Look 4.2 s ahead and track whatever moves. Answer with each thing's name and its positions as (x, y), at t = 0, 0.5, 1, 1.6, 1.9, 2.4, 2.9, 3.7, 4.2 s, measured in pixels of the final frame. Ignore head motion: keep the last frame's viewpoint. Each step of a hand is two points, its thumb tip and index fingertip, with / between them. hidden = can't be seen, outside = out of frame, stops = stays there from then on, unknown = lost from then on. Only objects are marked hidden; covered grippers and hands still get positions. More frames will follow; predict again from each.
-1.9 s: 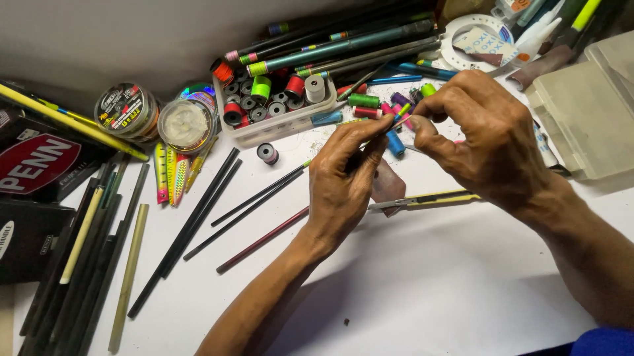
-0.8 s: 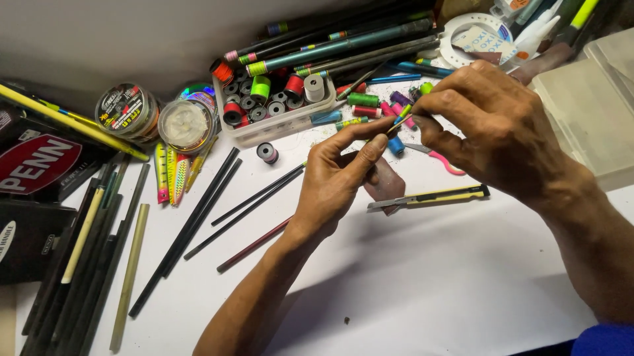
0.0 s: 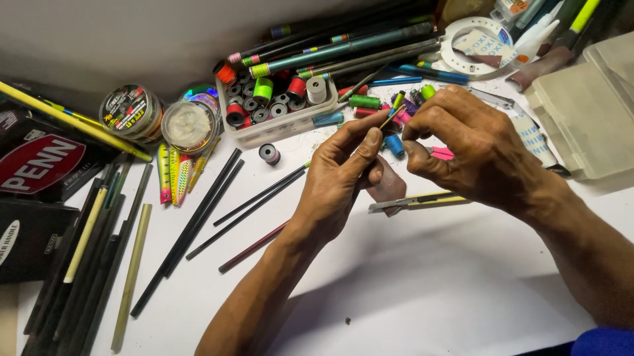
thin black rod with lime and blue thread wraps: (372, 144) (378, 147) (367, 142) (381, 152) stops
wooden toothpick: (389, 120) (395, 123) (383, 118) (400, 127) (399, 129) (398, 128) (397, 127) stops
left hand: (377, 134)/(390, 115) (380, 138)/(392, 120) (370, 133)/(379, 112) (385, 142)/(393, 120) (387, 142)/(399, 125) (385, 142)/(399, 123) (384, 142)/(397, 122) stops
right hand: (408, 136)/(410, 135) (393, 136)/(406, 125) (408, 149)/(413, 151) (408, 137)/(412, 130) (414, 131)/(418, 130) (414, 117)/(418, 125) (417, 116)/(414, 120) (413, 122)/(413, 121) (408, 125)/(411, 125)

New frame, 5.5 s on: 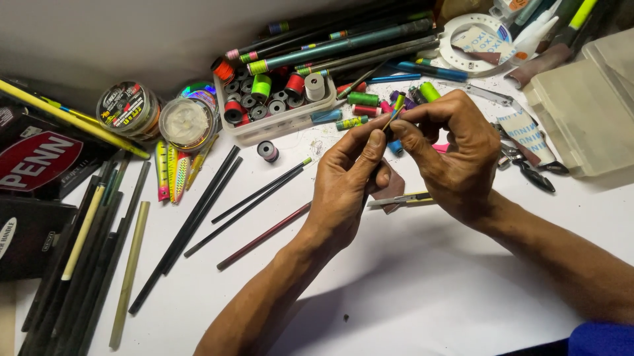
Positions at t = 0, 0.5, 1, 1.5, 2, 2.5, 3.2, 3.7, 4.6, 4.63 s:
right hand: (398, 123)/(407, 119) (406, 121)/(410, 114) (403, 123)/(407, 112) (404, 120)/(406, 119) (396, 124)/(404, 121) (403, 129)/(409, 117) (399, 126)/(406, 124) (395, 134)/(397, 115) (389, 132)/(396, 117) (388, 134)/(396, 118)

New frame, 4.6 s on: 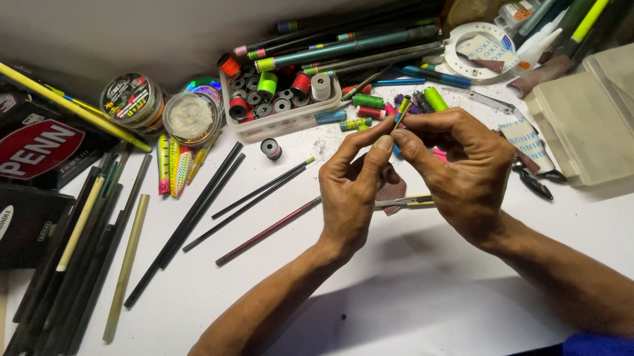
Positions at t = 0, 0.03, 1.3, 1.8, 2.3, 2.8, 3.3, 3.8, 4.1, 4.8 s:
thin black rod with lime and blue thread wraps: (384, 156) (384, 156) (376, 162) (377, 164) (376, 164) (382, 160) (378, 160) (367, 148) (377, 154) (389, 158)
wooden toothpick: (400, 120) (400, 120) (385, 134) (387, 136) (390, 142) (397, 135) (392, 149) (368, 211) stops
left hand: (387, 142)/(394, 120) (386, 141)/(393, 121) (378, 137)/(382, 131) (377, 137)/(382, 133) (376, 137)/(380, 131) (382, 139)/(388, 127) (382, 139)/(387, 127) (370, 128)/(377, 117) (381, 135)/(389, 124) (389, 145)/(402, 124)
right hand: (397, 134)/(405, 119) (396, 135)/(404, 120) (381, 150)/(390, 127) (382, 153)/(395, 128) (381, 158)/(406, 132) (387, 154)/(402, 132) (392, 158)/(421, 130) (411, 115)/(417, 99) (410, 126)/(407, 116) (424, 116)/(424, 124)

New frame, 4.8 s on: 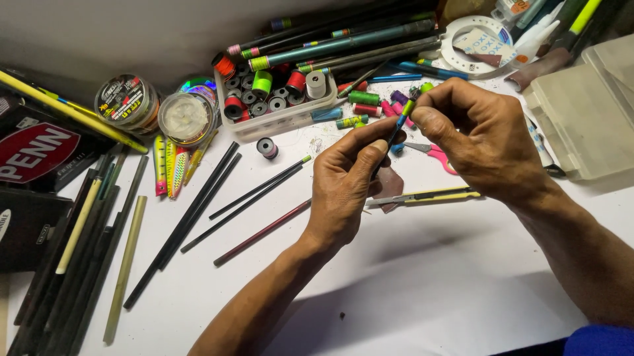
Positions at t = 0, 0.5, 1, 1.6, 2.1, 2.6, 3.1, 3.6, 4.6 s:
thin black rod with lime and blue thread wraps: (383, 155) (386, 155) (388, 157) (376, 160) (363, 164) (370, 172) stops
left hand: (383, 143)/(396, 121) (387, 145)/(399, 124) (387, 147)/(400, 125) (380, 137)/(395, 126) (364, 129)/(378, 130) (375, 135)/(388, 119) (386, 141)/(393, 111) (383, 138)/(389, 110) (385, 144)/(385, 106)
right hand: (417, 113)/(418, 120) (426, 105)/(437, 127) (436, 97)/(445, 119) (420, 99)/(427, 119) (405, 109)/(410, 123) (395, 124)/(395, 112) (391, 127)/(395, 120) stops

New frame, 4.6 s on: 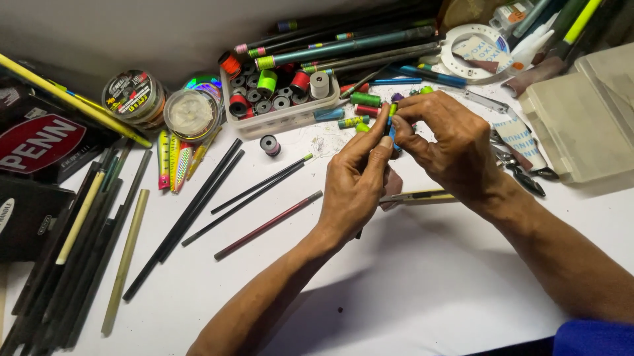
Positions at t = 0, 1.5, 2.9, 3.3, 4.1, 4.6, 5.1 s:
thin black rod with lime and blue thread wraps: (377, 168) (372, 168) (371, 173) (369, 181) (367, 181) stops
left hand: (387, 141)/(388, 105) (378, 135)/(385, 157) (381, 145)/(396, 144) (380, 146)/(398, 142) (382, 148)/(396, 133) (380, 147)/(391, 131) (376, 145)/(393, 143)
right hand: (394, 120)/(397, 117) (381, 146)/(388, 113) (385, 141)/(389, 117) (397, 130)/(388, 114) (390, 134)/(390, 122) (379, 141)/(387, 132) (383, 136)/(386, 130)

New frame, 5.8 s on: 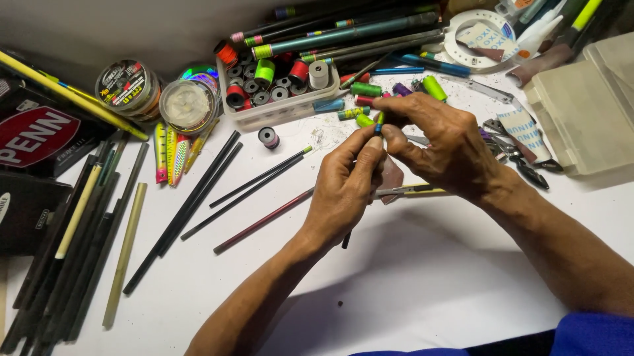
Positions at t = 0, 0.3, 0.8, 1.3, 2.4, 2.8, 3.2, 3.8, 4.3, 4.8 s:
thin black rod with lime and blue thread wraps: (365, 178) (366, 172) (370, 175) (370, 173) (370, 166) stops
left hand: (379, 140)/(394, 146) (374, 139)/(390, 118) (380, 143)/(393, 117) (382, 145)/(384, 110) (385, 146)/(387, 105) (385, 148)/(392, 119) (391, 146)/(393, 110) (392, 150)/(390, 141) (392, 150)/(389, 141) (389, 147)/(387, 135)
right hand: (385, 127)/(374, 103) (395, 128)/(404, 112) (384, 138)/(389, 124) (390, 132)/(391, 121) (390, 133)/(398, 124) (397, 126)/(402, 96) (409, 117)/(403, 96) (395, 126)/(398, 106) (399, 125)/(392, 100) (398, 127)/(402, 100)

